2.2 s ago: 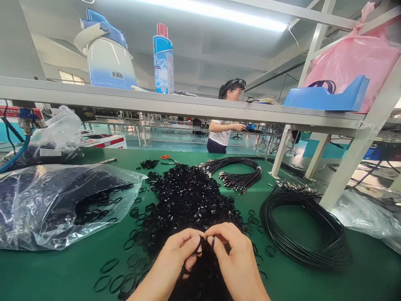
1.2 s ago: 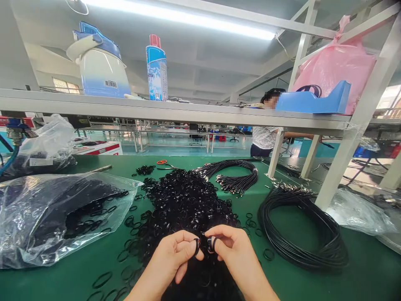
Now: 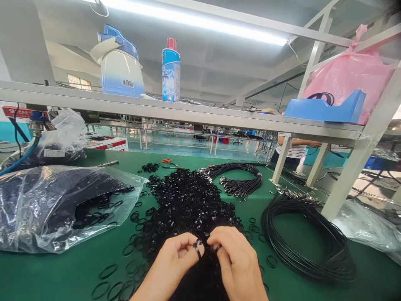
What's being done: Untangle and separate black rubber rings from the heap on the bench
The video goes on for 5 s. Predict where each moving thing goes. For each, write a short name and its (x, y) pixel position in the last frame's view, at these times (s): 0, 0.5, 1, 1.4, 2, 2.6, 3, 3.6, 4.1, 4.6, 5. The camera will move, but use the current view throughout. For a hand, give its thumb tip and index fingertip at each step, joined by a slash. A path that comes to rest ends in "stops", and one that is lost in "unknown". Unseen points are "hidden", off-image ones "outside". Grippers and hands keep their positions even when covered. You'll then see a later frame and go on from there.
small bunch of black rubber rings: (212, 247) (211, 252) (208, 240) (206, 255) (214, 249) (218, 246) (225, 237) (228, 240) (212, 255) (215, 251) (214, 251)
black rubber ring: hidden hidden (192, 257) (193, 255) (193, 252) (195, 248) (197, 252) (196, 254) (200, 254) hidden hidden
left hand: (209, 247)/(201, 256) (215, 249)/(215, 261) (196, 244)/(200, 231) (199, 261)/(204, 233) (203, 247)/(201, 239) (204, 244)/(207, 236) (205, 246)/(207, 240) (204, 249)/(205, 243) (208, 247)/(207, 242) (200, 239)/(202, 239) (209, 247)/(209, 247)
right hand: (223, 243)/(209, 244) (216, 248)/(207, 250) (233, 261)/(208, 251) (214, 257)/(203, 254) (218, 248)/(215, 245) (215, 241)/(213, 237) (224, 233)/(220, 230) (222, 235)/(219, 233) (207, 252)/(205, 242) (212, 248)/(214, 244) (213, 246)/(208, 241)

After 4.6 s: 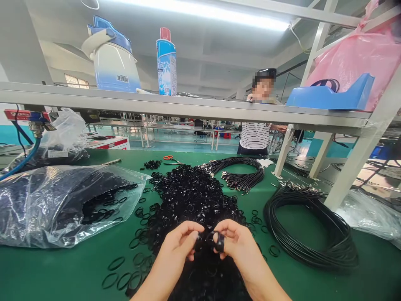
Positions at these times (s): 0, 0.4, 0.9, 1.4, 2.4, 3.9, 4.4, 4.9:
small bunch of black rubber rings: (217, 242) (216, 242) (216, 242) (215, 242) (220, 237) (212, 242) (213, 243) (203, 245)
left hand: (202, 231)/(204, 231) (211, 239)/(211, 238) (210, 236)/(207, 247) (209, 235)/(206, 246) (201, 241)/(202, 240) (214, 244)/(211, 247) (203, 230)/(200, 243) (210, 242)/(201, 253)
right hand: (214, 239)/(216, 235) (214, 237)/(210, 232) (218, 239)/(213, 236) (216, 237)/(209, 228) (217, 232)/(213, 225) (220, 249)/(209, 231) (215, 244)/(207, 235) (211, 253)/(199, 237)

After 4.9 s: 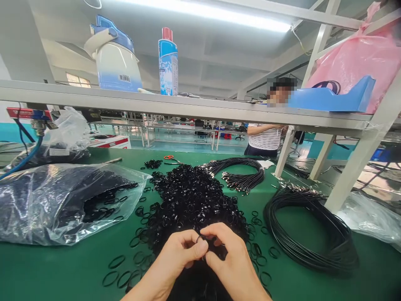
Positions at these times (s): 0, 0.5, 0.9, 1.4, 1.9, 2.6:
small bunch of black rubber rings: (204, 244) (216, 239) (209, 243) hidden hidden hidden
left hand: (210, 241)/(201, 252) (205, 233)/(199, 244) (206, 237)/(206, 246) (198, 257)/(206, 228) (189, 263)/(206, 231) (166, 236)/(171, 236)
right hand: (211, 252)/(199, 236) (214, 235)/(210, 233) (207, 246)/(206, 237) (233, 244)/(216, 247) (234, 232)/(227, 240) (235, 239)/(223, 254)

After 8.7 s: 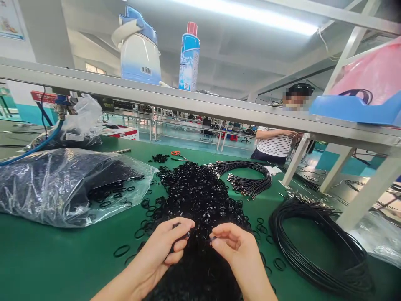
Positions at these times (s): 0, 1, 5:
tangled clump of black rubber rings: (195, 237) (192, 251) (208, 239)
left hand: (195, 221)/(194, 230) (201, 226)/(207, 246) unknown
right hand: (212, 242)/(212, 234) (203, 251)/(200, 243) (219, 240)/(212, 235)

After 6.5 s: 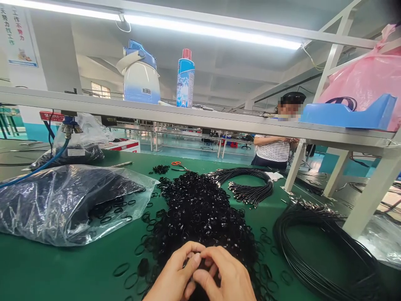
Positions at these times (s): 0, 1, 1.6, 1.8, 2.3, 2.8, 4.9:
tangled clump of black rubber rings: (202, 264) (210, 255) (208, 266) (207, 266) (209, 251) (208, 254) hidden
left hand: (206, 250)/(209, 258) (206, 254)/(206, 258) (212, 261)/(213, 267) (211, 259)/(207, 271) (203, 247)/(199, 262) (207, 250)/(205, 252) unknown
right hand: (203, 268)/(199, 261) (221, 252)/(212, 250) (214, 262)/(209, 264) (213, 265)/(208, 267) (229, 251)/(220, 249) (217, 255)/(208, 258) unknown

